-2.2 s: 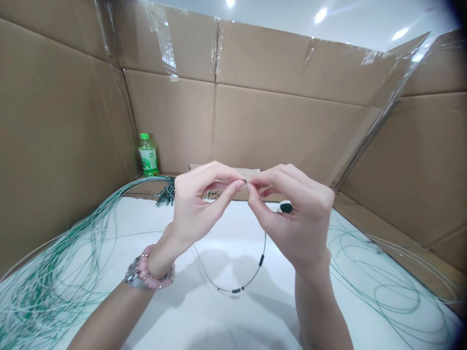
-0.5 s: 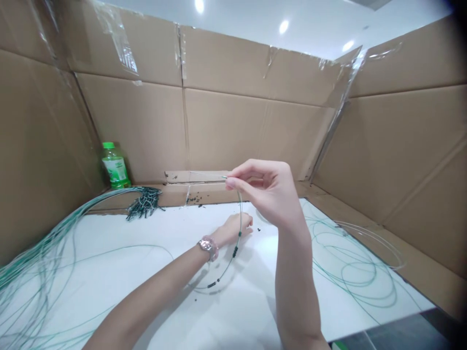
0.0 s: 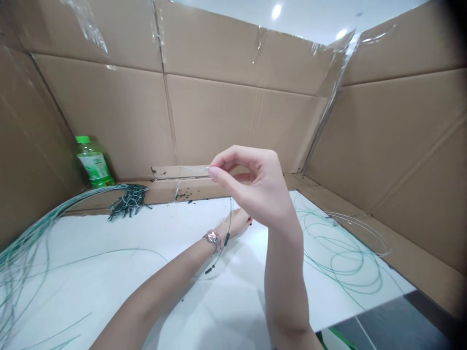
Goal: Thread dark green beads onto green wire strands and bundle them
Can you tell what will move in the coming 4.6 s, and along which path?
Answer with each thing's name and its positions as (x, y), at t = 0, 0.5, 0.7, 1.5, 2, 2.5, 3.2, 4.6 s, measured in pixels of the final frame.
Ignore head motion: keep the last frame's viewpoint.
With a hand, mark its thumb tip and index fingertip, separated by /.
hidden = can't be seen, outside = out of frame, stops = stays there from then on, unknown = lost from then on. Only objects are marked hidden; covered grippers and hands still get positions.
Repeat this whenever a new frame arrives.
green wire strand with dark green beads: (209, 270) (189, 291) (162, 312) (138, 319) (149, 310) (133, 321) (133, 327) (141, 325)
right hand: (213, 170)/(212, 179) (209, 166)/(205, 172) (183, 176)/(177, 178) (177, 182)/(168, 180) (177, 183)/(167, 185) (167, 181)/(162, 185) (177, 183)/(165, 191) (173, 181)/(164, 185)

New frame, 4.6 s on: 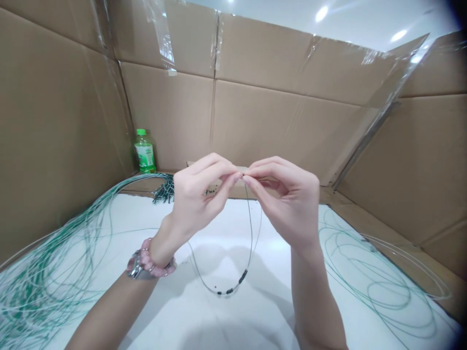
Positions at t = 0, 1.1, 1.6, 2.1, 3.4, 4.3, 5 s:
green wire strand with dark green beads: (230, 292) (269, 283) (299, 277) (273, 290) (240, 287) (237, 278) (234, 280)
right hand: (246, 180)/(242, 183) (280, 170)/(281, 177) (297, 167)/(298, 175) (288, 167)/(290, 172) (252, 181)/(250, 183) (255, 179)/(251, 185) (260, 183)/(253, 191)

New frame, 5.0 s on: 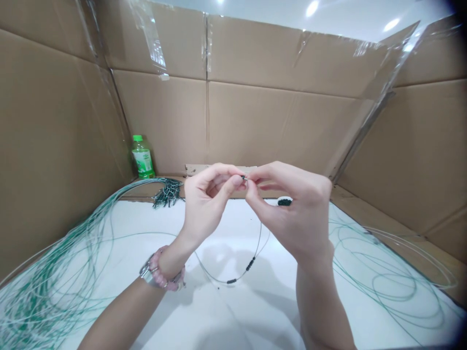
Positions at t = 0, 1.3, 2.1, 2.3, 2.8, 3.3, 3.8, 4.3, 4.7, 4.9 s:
green wire strand with dark green beads: (232, 281) (227, 291) (229, 288) (228, 288) (226, 287) (227, 279) (224, 282) (226, 281) (226, 283) (228, 286)
left hand: (244, 176)/(246, 178) (244, 180)/(247, 179) (246, 178)/(246, 178) (246, 180)/(248, 178) (243, 176)/(244, 175) (241, 173)/(239, 168) (236, 171)/(239, 173) (230, 169)/(227, 182) (229, 173)/(225, 186) (234, 178)/(231, 189)
right hand: (254, 182)/(248, 190) (258, 181)/(252, 196) (258, 184)/(252, 194) (258, 181)/(253, 194) (252, 181)/(245, 185) (246, 178)/(241, 186) (244, 179)/(243, 186) (244, 181)/(242, 188) (239, 185)/(237, 190) (240, 187)/(236, 192)

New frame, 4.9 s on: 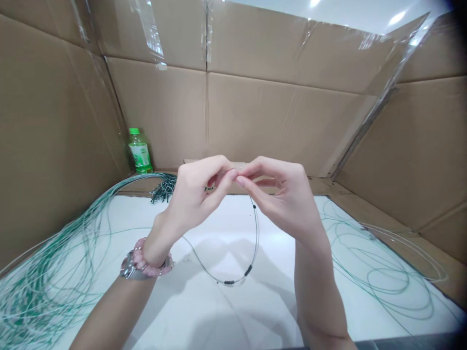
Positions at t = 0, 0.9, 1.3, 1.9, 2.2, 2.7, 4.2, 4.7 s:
green wire strand with dark green beads: (229, 282) (273, 282) (292, 279) (265, 270) (242, 296) (233, 289) (233, 284) (229, 285)
right hand: (241, 182)/(237, 187) (280, 175)/(284, 181) (283, 171)/(289, 181) (283, 159)/(285, 167) (259, 175)/(265, 180) (249, 180)/(249, 182) (248, 179)/(246, 182) (246, 178)/(247, 182)

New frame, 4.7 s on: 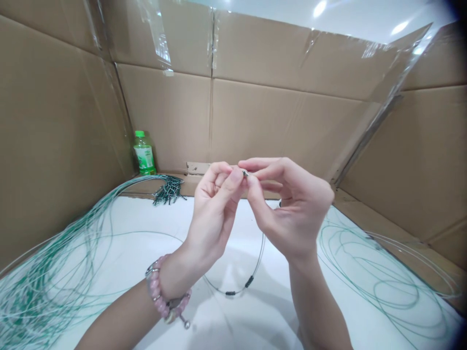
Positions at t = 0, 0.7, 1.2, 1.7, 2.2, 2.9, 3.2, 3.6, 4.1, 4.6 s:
green wire strand with dark green beads: (231, 294) (227, 291) (224, 290) (223, 291) (227, 283) (224, 285) (227, 282) (228, 285) (226, 286) (225, 281)
left hand: (244, 168)/(234, 175) (244, 167)/(233, 170) (241, 168)/(229, 165) (245, 169)/(224, 167) (246, 172)/(228, 168) (242, 169)/(226, 171) (238, 169)/(225, 172) (245, 173)/(234, 165) (208, 289)/(218, 264) (178, 275)/(170, 282)
right hand: (249, 184)/(250, 188) (246, 180)/(242, 182) (244, 177)/(244, 178) (254, 176)/(248, 183) (256, 176)/(245, 185) (241, 176)/(237, 176) (243, 182)/(244, 184) (238, 184)/(242, 192) (288, 163)/(276, 164) (316, 265)/(312, 268)

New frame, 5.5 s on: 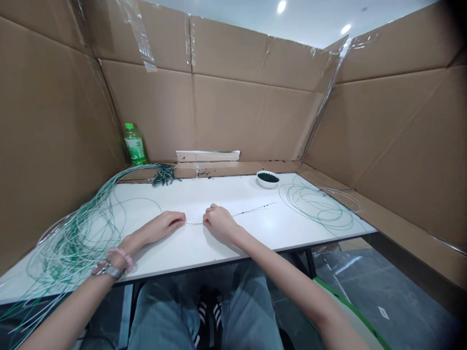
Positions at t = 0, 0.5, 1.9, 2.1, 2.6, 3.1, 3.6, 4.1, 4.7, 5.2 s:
green wire strand with dark green beads: (197, 224) (213, 223) (217, 216) (218, 216) (207, 221) (215, 215) (216, 216) (215, 216) (223, 226) (222, 228)
left hand: (186, 220)/(183, 228) (187, 221)/(181, 230) (184, 219)/(177, 227) (183, 219)/(177, 227) (184, 219)/(178, 227) (183, 219)/(177, 227) (183, 218)/(177, 227) (183, 220)/(177, 226) (239, 196)/(239, 198) (239, 193)/(240, 198)
right hand: (201, 224)/(204, 221) (224, 220)/(226, 217) (247, 207)/(246, 201) (249, 205)/(248, 200) (209, 221)/(211, 218) (240, 208)/(239, 204) (247, 201)/(245, 196) (240, 188)/(242, 187) (240, 188)/(239, 189) (236, 190)/(235, 191)

